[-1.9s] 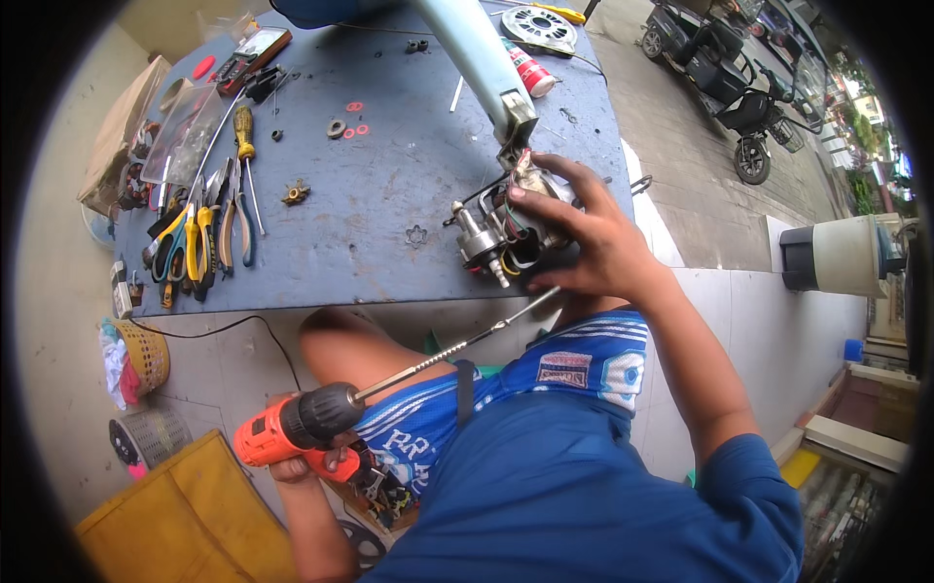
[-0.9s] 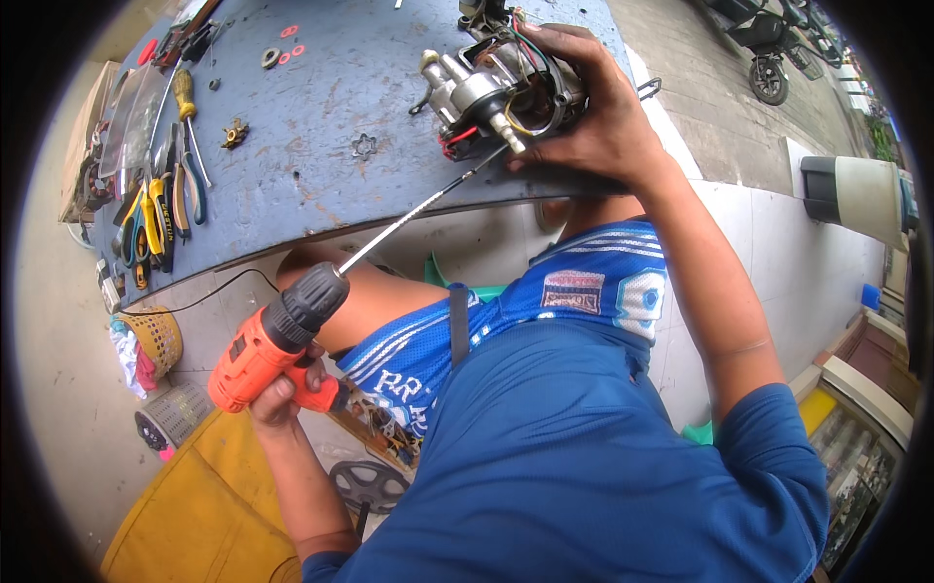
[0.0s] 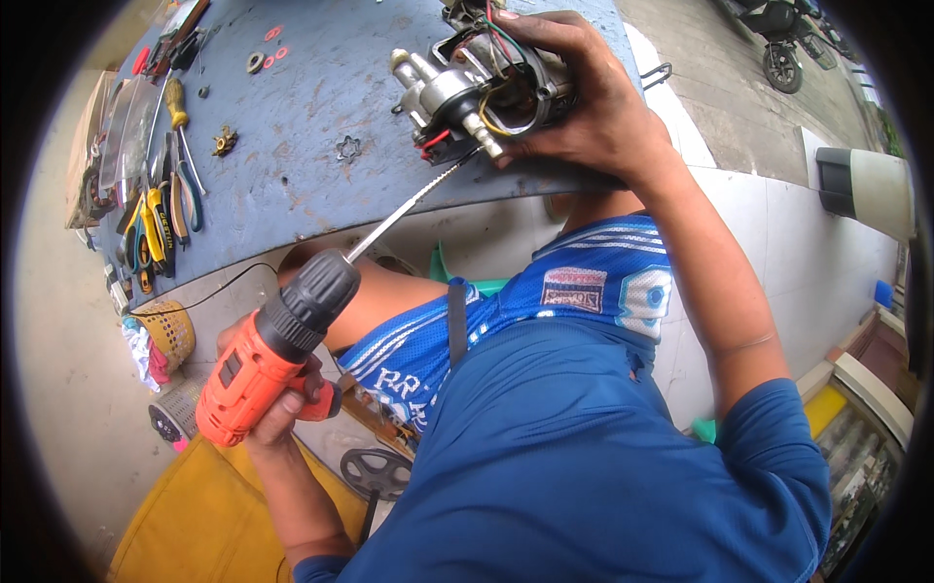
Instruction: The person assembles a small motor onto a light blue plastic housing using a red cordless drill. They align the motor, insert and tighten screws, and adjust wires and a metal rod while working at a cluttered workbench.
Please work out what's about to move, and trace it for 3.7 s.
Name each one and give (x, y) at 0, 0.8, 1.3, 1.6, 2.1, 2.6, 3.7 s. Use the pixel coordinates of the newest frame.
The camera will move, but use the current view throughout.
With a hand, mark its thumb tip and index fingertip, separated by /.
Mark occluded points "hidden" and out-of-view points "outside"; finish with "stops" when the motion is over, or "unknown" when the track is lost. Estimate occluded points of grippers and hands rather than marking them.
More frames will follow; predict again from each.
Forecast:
red cordless drill: (260, 367) (244, 354) (263, 381) (212, 376) (286, 184) (276, 184) (285, 172)
small metal fan motor: (482, 90) (478, 101) (462, 113) (470, 107) (464, 98) (462, 100) (481, 107)
left hand: (293, 403)/(261, 320) (275, 392)/(278, 330) (270, 416)/(286, 358) (262, 396)/(204, 334) (257, 239)/(260, 148) (236, 247)/(201, 183) (219, 354)/(211, 353)
right hand: (506, 152)/(504, 15) (504, 144)/(505, 30) (514, 175)/(445, 81) (587, 62)/(581, 61) (576, 9)/(588, 89) (569, 7)/(585, 82) (608, 4)/outside

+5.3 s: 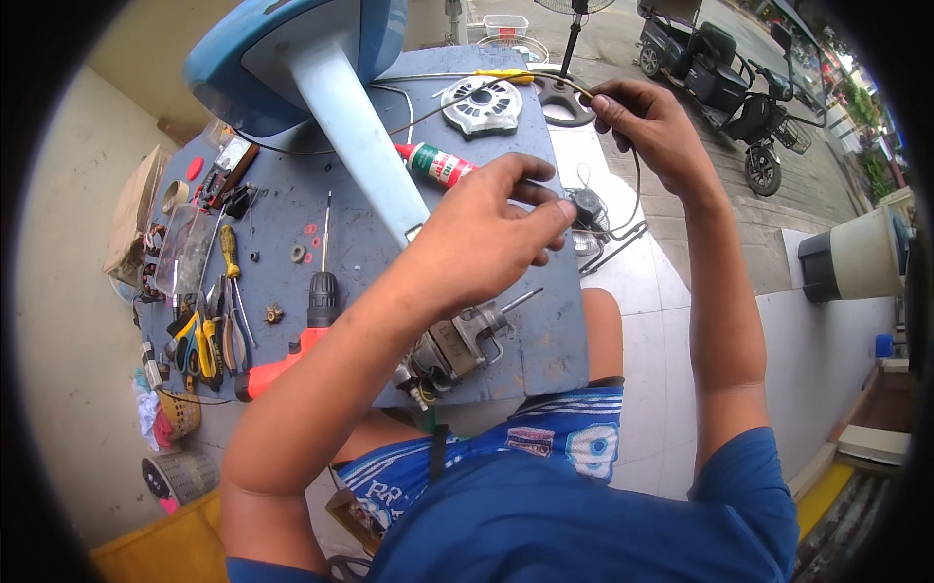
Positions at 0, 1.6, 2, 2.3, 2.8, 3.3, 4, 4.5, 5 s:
tan power cord with plug: (562, 80) (325, 108) (262, 195) (349, 305) (386, 271) (378, 274) (378, 277) (372, 284) (315, 319)
right hand: (593, 104)/(585, 101) (127, 414)/(116, 363) outside (422, 62)/(443, 7) (328, 88)/(330, 37) (296, 92)/(297, 49) (314, 87)/(319, 50) (350, 77)/(359, 46) (535, 156)/(540, 123)

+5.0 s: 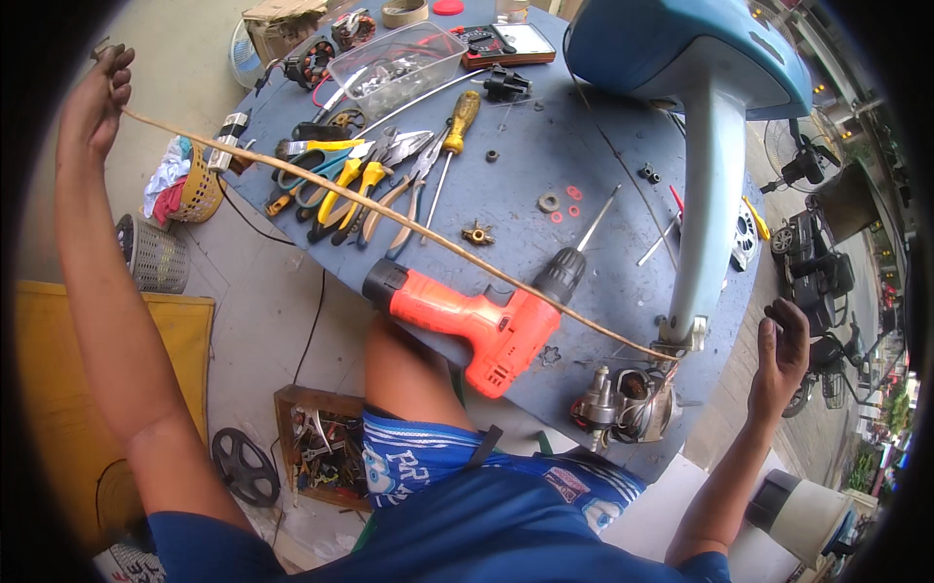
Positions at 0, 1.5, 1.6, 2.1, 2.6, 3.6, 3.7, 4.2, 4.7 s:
tan power cord with plug: (423, 233) (457, 237) (456, 238) (449, 238) (446, 243) (487, 316) (481, 319) (499, 358) (445, 345)
left hand: (116, 49)/(130, 46) (200, 137)/(200, 133) (200, 138)/(200, 133) (199, 135)/(200, 133) (200, 133)/(201, 132) (359, 67)/(374, 45) (397, 110)/(406, 87) (489, 417)/(497, 395) (583, 359)/(591, 335)
right hand: (766, 321)/(780, 301) (706, 405)/(703, 394) (702, 399)/(695, 386) (688, 388)/(680, 385) (686, 390)/(679, 387) (706, 387)/(705, 375) (725, 388)/(727, 372) (747, 279)/(733, 250) (721, 230)/(669, 215)

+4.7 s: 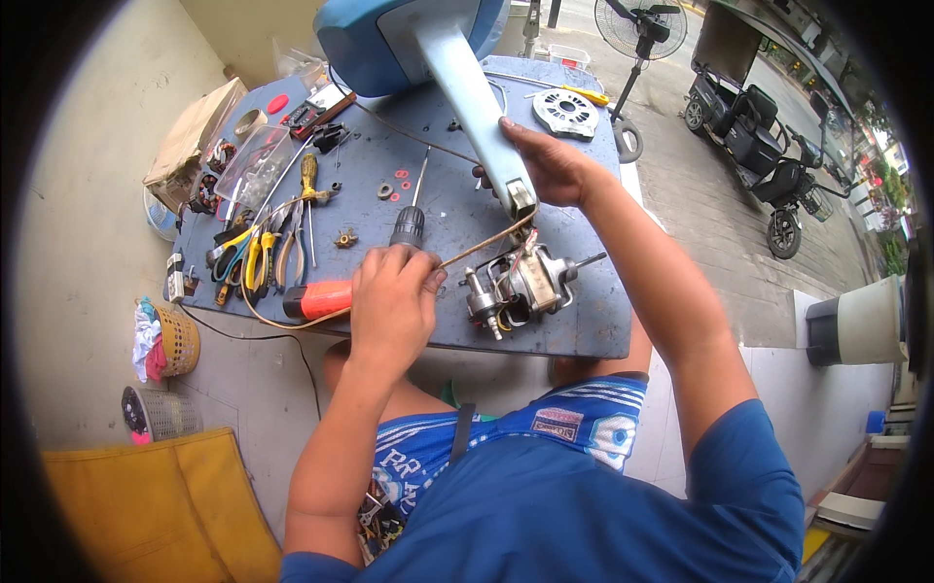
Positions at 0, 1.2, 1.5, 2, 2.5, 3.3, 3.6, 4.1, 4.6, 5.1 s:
small metal fan motor: (520, 286) (520, 286) (520, 289) (519, 290) (524, 290) (506, 283) (493, 266) (500, 267) (492, 282) (483, 285)
light blue plastic fan stand housing: (445, 66) (406, 69) (364, 79) (406, 44) (473, 90) (491, 87) (463, 63) (465, 55) (428, 74) (484, 69)
tan power cord with plug: (336, 313) (355, 95) (262, 175) (218, 137) (265, 285) stops
long metal bolt: hidden hidden hidden hidden (489, 252) (495, 240) (484, 219) (480, 227) (475, 233) (493, 238)
left hand: (442, 273)/(437, 252) outside outside (244, 55)/(236, 47) (465, 256)/(470, 247) (471, 240)/(483, 253) (466, 213)/(471, 220) (473, 223)/(473, 234) (488, 235)/(491, 244) (485, 245)/(484, 244)
right hand: (503, 117)/(480, 141) (438, 153)/(439, 145) (417, 180)/(435, 136) (442, 170)/(469, 117) (466, 149)/(500, 115) (468, 144)/(501, 75) (449, 152)/(498, 65) (451, 148)/(512, 65) (411, 162)/(513, 85) (451, 174)/(525, 92)

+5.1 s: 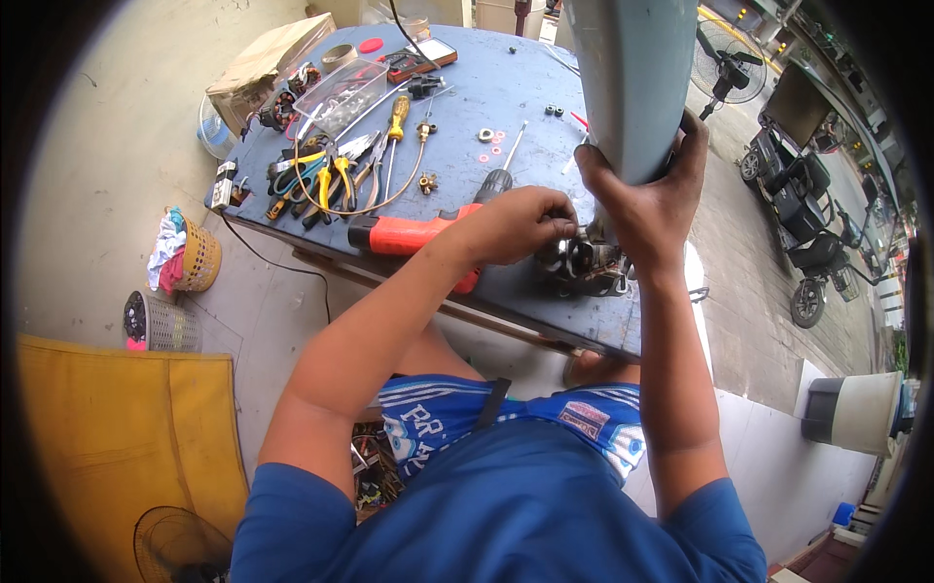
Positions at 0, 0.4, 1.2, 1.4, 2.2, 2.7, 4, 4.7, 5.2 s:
small metal fan motor: (587, 262) (584, 269) (587, 271) (573, 266) (564, 253) stops
light blue plastic fan stand housing: (635, 73) (639, 66) (711, 37) (730, 73) (691, 41) (685, 34) (683, 39) (692, 43) (687, 48)
yellow-handled pliers: (331, 178) (331, 178) (331, 178) (331, 178) (331, 178) (331, 178) (399, 167) (384, 183) (384, 183)
gray-handled long-nose pliers: (366, 172) (366, 172) (366, 172) (366, 172) (366, 172) (366, 172) (424, 164) (381, 177) (381, 177)
teal-handled scissors: (296, 182) (296, 182) (296, 182) (296, 182) (296, 182) (296, 182) (296, 182) (349, 154) (325, 168)
yellow-handled screwdriver: (397, 127) (397, 127) (397, 127) (397, 127) (397, 127) (397, 127) (448, 124) stops
left hand: (571, 230)/(568, 230) (550, 251)/(566, 236) (565, 271)/(578, 247) (543, 254)/(548, 227) (337, 161)/(334, 146) (375, 94)/(365, 89) (407, 181)/(390, 159) (349, 155)/(352, 137) (344, 150)/(349, 135)
right hand: (582, 153)/(658, 104) (582, 157)/(660, 109) (592, 232)/(663, 204) (594, 238)/(661, 213) (589, 226)/(645, 208) (589, 224)/(642, 209) (595, 223)/(644, 204) (590, 226)/(644, 210) (585, 228)/(642, 212)

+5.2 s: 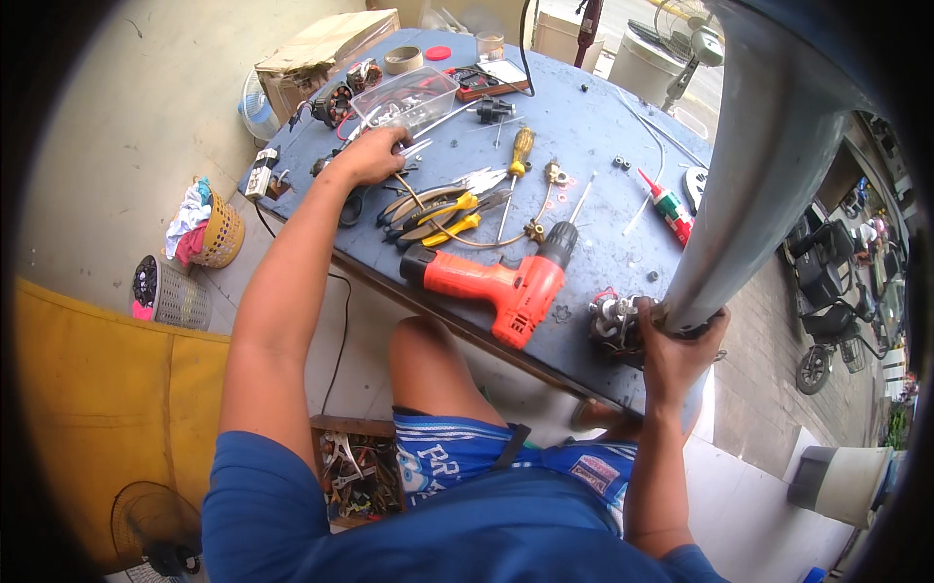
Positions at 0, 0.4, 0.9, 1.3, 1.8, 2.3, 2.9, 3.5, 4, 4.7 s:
red cordless drill: (518, 287) (518, 287) (518, 287) (518, 287) (518, 287) (518, 287) (518, 287) (518, 290) (505, 131) (424, 61)
light blue plastic fan stand housing: (773, 138) (774, 139) (778, 137) (711, 148) (659, 118) (653, 101) (655, 123) (654, 110) (643, 57) (685, 50)
teal-handled scissors: (376, 178) (360, 198) (370, 215) (379, 205) stops
left hand: (399, 162)/(405, 146) (385, 157)/(397, 147) (403, 190)/(402, 183) (552, 245)/(551, 237) (601, 294)/(611, 288) (611, 301)/(618, 286) (609, 313)/(611, 284) (464, 303)/(516, 247) (444, 174)/(511, 107) (349, 80)/(453, 31)

